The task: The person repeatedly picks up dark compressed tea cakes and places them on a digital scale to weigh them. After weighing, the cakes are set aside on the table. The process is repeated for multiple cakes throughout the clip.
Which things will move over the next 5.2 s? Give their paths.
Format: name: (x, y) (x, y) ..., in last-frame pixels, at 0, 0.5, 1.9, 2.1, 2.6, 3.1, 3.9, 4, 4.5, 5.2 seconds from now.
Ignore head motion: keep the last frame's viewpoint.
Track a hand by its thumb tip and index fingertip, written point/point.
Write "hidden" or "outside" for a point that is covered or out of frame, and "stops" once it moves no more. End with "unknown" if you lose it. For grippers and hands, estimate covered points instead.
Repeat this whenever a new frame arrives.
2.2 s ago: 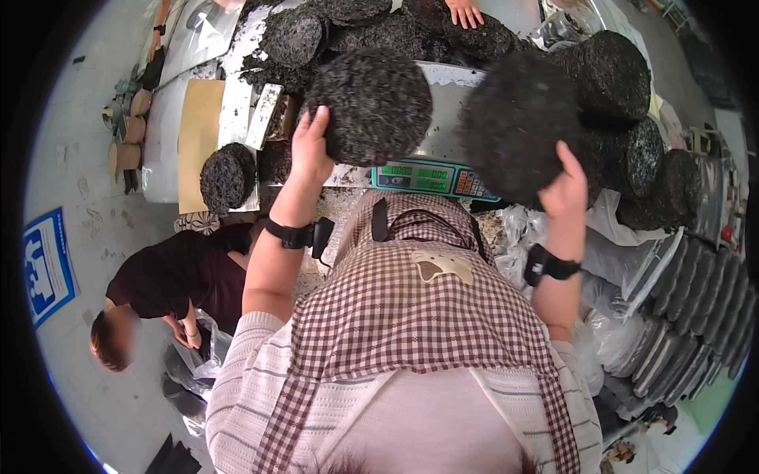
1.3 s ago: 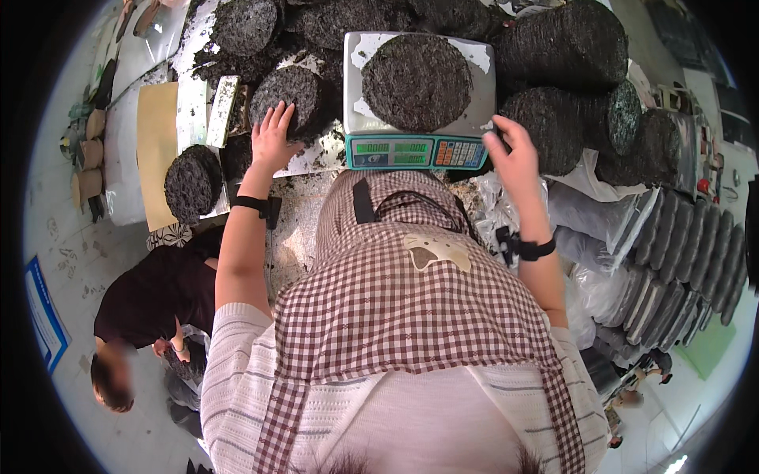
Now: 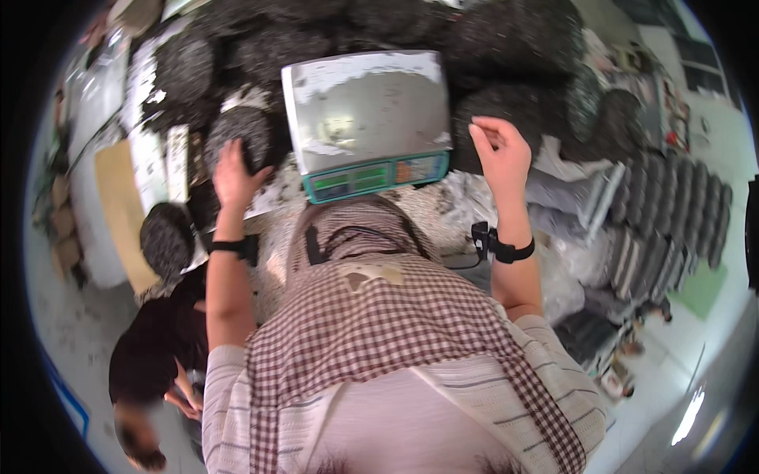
dark round tea cake: (333, 33) outside hidden hidden hidden hidden hidden hidden hidden hidden
dark round tea cake: (492, 124) (494, 135) (367, 96) (366, 96) (366, 96) (360, 96) (359, 94) (361, 94) (145, 65) (140, 68)
left hand: (267, 169)/(237, 139) (242, 155)/(230, 131) (269, 158)/(252, 133) (262, 162)/(242, 139) (284, 94)/(267, 92) (372, 102)/(365, 67) (323, 102)/(295, 100) (324, 107)/(297, 108) (136, 81)/(123, 114) (245, 179)/(234, 138)
right hand: (475, 126)/(480, 117) (499, 158)/(515, 134) (381, 157)/(369, 130) (424, 166)/(432, 137) (416, 84)/(438, 84) (384, 91)/(412, 77) (417, 75)/(444, 71) (389, 96)/(414, 83) (413, 93)/(428, 68) (496, 168)/(509, 143)

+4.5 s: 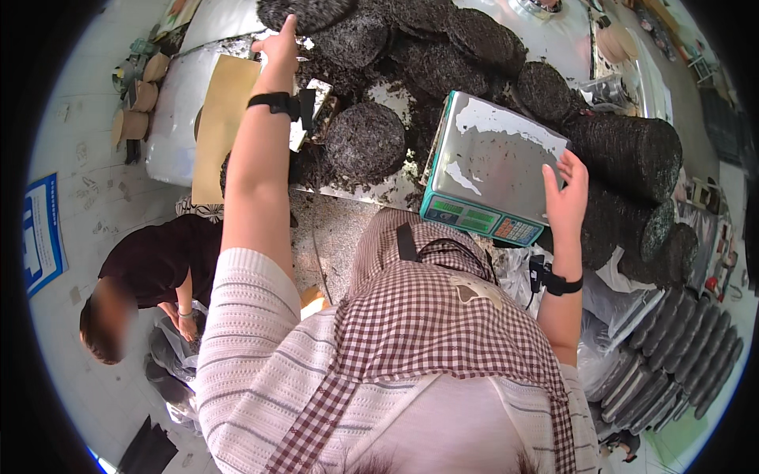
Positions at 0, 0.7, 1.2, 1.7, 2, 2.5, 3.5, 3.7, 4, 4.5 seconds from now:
dark round tea cake: (364, 141) (364, 141) (378, 132) (330, 107) hidden hidden hidden hidden hidden hidden
dark round tea cake: hidden (580, 224) (635, 230) (591, 175) (446, 163) (505, 167) (505, 172) (499, 160) (503, 163) (482, 166)
left hand: (301, 20)/(268, 42) (358, 166)/(365, 125) (366, 153)/(365, 127) (312, 119)/(313, 109) (392, 155)/(412, 151) (382, 147)/(374, 136) (404, 139)/(402, 142) (351, 204)/(342, 206) (376, 159)/(364, 151) (454, 158)/(434, 130)
right hand: (548, 168)/(566, 153) (573, 254)/(591, 237) (628, 256)/(634, 248) (587, 209)/(592, 195) (468, 215)/(456, 189) (523, 210)/(526, 193) (525, 204)/(540, 188) (537, 166)/(561, 156) (558, 193)/(567, 185) (498, 172)/(522, 159)

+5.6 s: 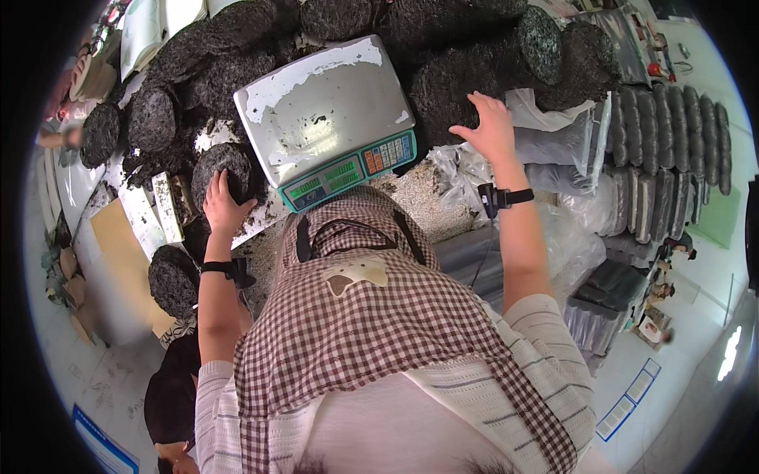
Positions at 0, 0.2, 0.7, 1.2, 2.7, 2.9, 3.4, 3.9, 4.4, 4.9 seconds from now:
dark round tea cake: (454, 95) (447, 90) (367, 99) (311, 104) (308, 126) (306, 126) (308, 119) (305, 117) (298, 115) (168, 67)
left hand: (249, 202)/(222, 170) (248, 196)/(220, 169) (255, 192)/(227, 169) (237, 190)/(231, 174) (288, 162)/(284, 161) (315, 171)/(314, 165) (298, 191)/(293, 186) (258, 271)/(256, 271) (268, 141)/(244, 144) (148, 108)/(156, 117)
right hand: (458, 123)/(471, 96) (467, 103)/(471, 89) (400, 87)/(397, 85) (341, 95)/(337, 83) (329, 112)/(336, 106) (329, 114)/(335, 111) (333, 105)/(346, 73) (396, 135)/(394, 117) (319, 101)/(343, 77) (368, 104)/(375, 70)

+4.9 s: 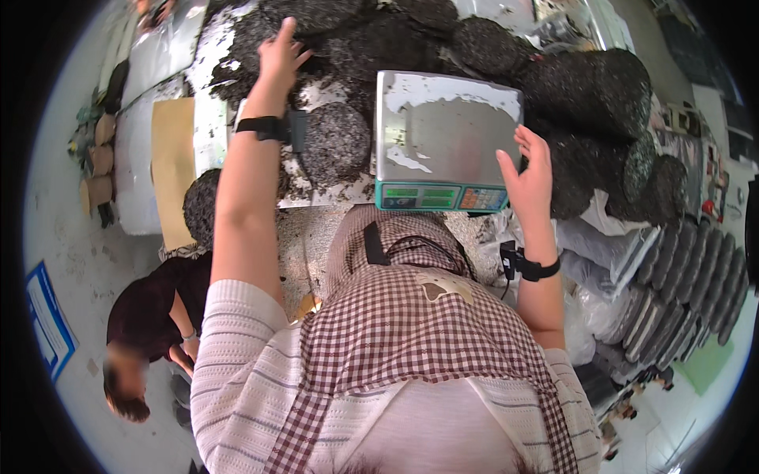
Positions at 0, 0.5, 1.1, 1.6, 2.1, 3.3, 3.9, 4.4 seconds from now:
dark round tea cake: hidden (554, 177) (554, 177) (554, 177) (559, 176) (561, 185) (600, 205) (496, 109)
left hand: (295, 24)/(291, 37) (339, 176)/(322, 129) (335, 176)/(319, 128) (330, 170)/(318, 127) (329, 169)/(317, 132) (558, 121)/(551, 117) (584, 242)/(598, 212) (473, 98)/(474, 94)
right hand: (505, 157)/(525, 134) (573, 196)/(577, 194) (592, 151)/(591, 149) (547, 210)/(553, 200) (552, 192)/(559, 188) (562, 222)/(567, 216) (602, 229)/(597, 217) (593, 240)/(597, 236)

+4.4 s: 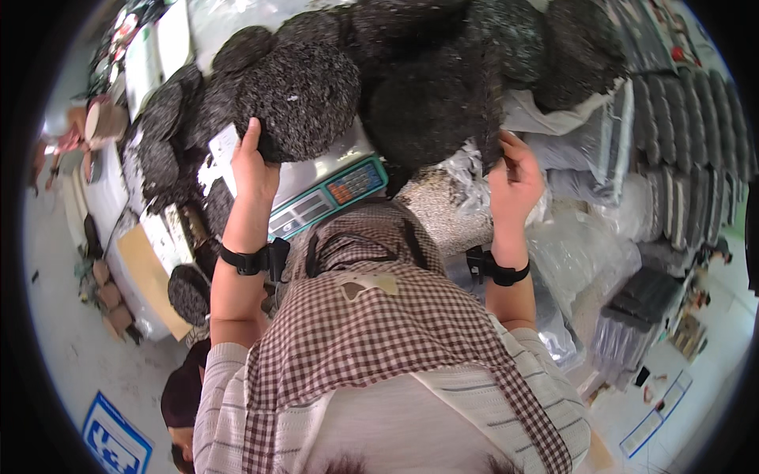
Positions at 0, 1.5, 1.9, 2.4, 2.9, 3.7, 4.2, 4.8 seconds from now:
dark round tea cake: (489, 109) (303, 150) (219, 219) (284, 169) (292, 164) (271, 148) (287, 132) (164, 107)
left hand: (256, 118)/(266, 108) (188, 225)/(185, 221) (203, 229)/(215, 208) (264, 173)/(250, 156) (264, 165)/(265, 160) (269, 292)/(269, 292) (255, 165)/(238, 169) (197, 104)/(192, 109)
right hand: (493, 151)/(496, 143) (335, 147)/(334, 130) (266, 249)/(227, 225) (310, 160)/(315, 138) (313, 152)/(318, 133) (368, 164)/(368, 156) (311, 127)/(329, 103) (466, 156)/(478, 131)

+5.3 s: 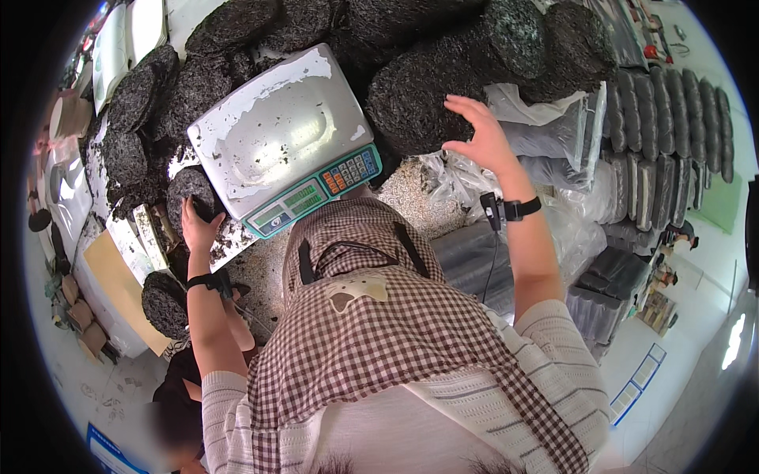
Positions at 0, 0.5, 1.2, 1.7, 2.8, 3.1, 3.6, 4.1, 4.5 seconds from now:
dark round tea cake: (190, 197) (185, 199) (159, 218) hidden hidden hidden hidden hidden hidden
dark round tea cake: (417, 102) (436, 95) (395, 109) (250, 177) (256, 163) (254, 163) (248, 144) (250, 162) (250, 162)
left hand: (219, 216)/(188, 197) (206, 213)/(187, 198) (152, 249)/(149, 244) (207, 207)/(215, 194) (285, 136)/(282, 129) (282, 127)/(276, 127) (202, 252)/(204, 249) (346, 231)/(341, 212) (214, 190)/(206, 189)
right hand: (446, 142)/(450, 101) (474, 97)/(495, 94) (450, 123)/(449, 100) (279, 207)/(255, 201) (289, 197)/(275, 193) (290, 196)/(273, 193) (264, 129)/(278, 95) (334, 176)/(326, 188) (362, 157)/(368, 157)

